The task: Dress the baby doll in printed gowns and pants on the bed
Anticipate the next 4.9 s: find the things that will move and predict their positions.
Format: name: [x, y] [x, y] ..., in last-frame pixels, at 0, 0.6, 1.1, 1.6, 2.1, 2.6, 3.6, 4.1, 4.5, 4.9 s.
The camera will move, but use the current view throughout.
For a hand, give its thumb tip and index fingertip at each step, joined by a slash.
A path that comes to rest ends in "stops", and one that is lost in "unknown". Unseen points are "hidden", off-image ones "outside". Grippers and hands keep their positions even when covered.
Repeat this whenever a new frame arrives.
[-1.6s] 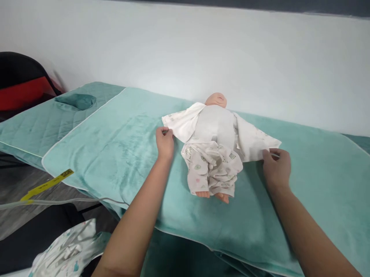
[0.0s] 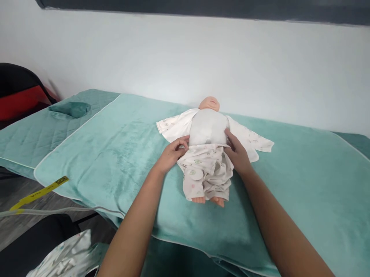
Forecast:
white printed baby pants: [206, 171] [206, 171] [205, 162] [205, 163] [205, 158] [207, 157] [216, 153] [212, 156] [212, 156] [215, 159]
left hand: [189, 150]/[188, 151] [188, 146]/[184, 147] [187, 130]/[186, 132] [197, 133]/[192, 133] [190, 123]/[186, 125] [190, 129]/[188, 129] [197, 133]/[197, 132] [193, 134]/[192, 131] [194, 133]/[194, 129] [196, 133]/[194, 129]
right hand: [224, 148]/[224, 132] [223, 146]/[226, 134] [225, 146]/[224, 137] [226, 143]/[224, 137] [223, 126]/[224, 127] [224, 128]/[226, 129] unknown

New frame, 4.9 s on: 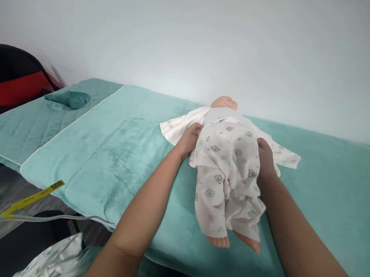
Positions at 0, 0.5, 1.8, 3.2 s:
baby doll: [226, 145] [221, 143] [218, 144] [218, 144]
white printed baby pants: [228, 173] [218, 173] [215, 172] [216, 167]
left hand: [206, 138]/[204, 133] [201, 128]/[203, 126] [200, 121]/[202, 122] [195, 128]/[200, 128]
right hand: [246, 147]/[254, 148] [246, 139]/[245, 136] [227, 122]/[234, 122] [237, 138]/[237, 138]

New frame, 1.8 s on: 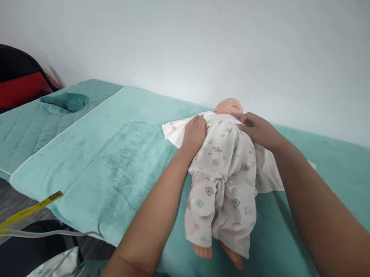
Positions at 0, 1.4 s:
left hand: [206, 126]/[208, 127] [200, 134]/[206, 133]
right hand: [236, 128]/[244, 128] [246, 145]/[246, 145]

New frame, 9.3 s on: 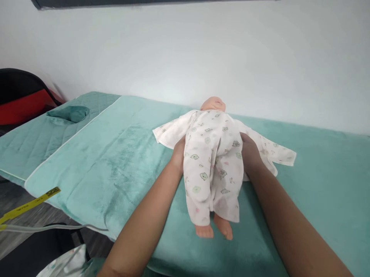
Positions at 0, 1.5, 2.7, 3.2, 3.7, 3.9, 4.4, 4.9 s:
baby doll: [213, 142] [208, 156] [208, 156] [212, 153] stops
white printed baby pants: [213, 163] [196, 192] [205, 200] [209, 176] [215, 179] [216, 180] [214, 181] [214, 183]
left hand: [193, 136]/[197, 135] [170, 230]/[177, 224] [195, 256]/[202, 260] [188, 166]/[192, 159] [193, 164]/[198, 152] [192, 164]/[197, 155] [194, 168]/[199, 159] [192, 165]/[193, 165]
right hand: [230, 141]/[228, 135] [213, 255]/[207, 247] [235, 269]/[232, 268] [220, 177]/[216, 167] [218, 171]/[217, 161] [220, 175]/[220, 163] [224, 186]/[219, 174] [227, 192]/[221, 187]

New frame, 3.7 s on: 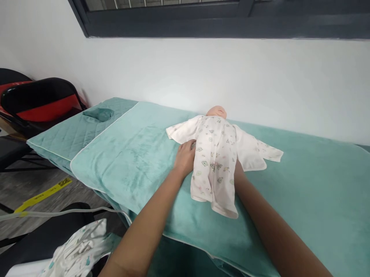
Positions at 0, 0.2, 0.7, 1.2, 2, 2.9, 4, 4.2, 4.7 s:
white printed baby gown: [217, 138] [217, 138] [217, 138] [217, 138] [216, 147] [215, 146] [217, 145] [219, 147] [221, 148]
white printed baby pants: [214, 164] [215, 165] [214, 165] [214, 167] [215, 181] stops
left hand: [198, 155]/[202, 146] [197, 155]/[201, 149] [199, 158]/[202, 152] [197, 156]/[198, 156] [177, 146]/[173, 143] [176, 149]/[177, 143] [218, 164]/[224, 166] [212, 138]/[217, 136] [215, 123]/[216, 126]
right hand: [217, 161]/[217, 154] [219, 164]/[219, 155] [222, 172]/[218, 163] [224, 176]/[220, 173] [257, 166]/[259, 164] [223, 171]/[225, 176] [231, 123]/[229, 120] [230, 123]/[230, 129] [227, 128]/[226, 131]

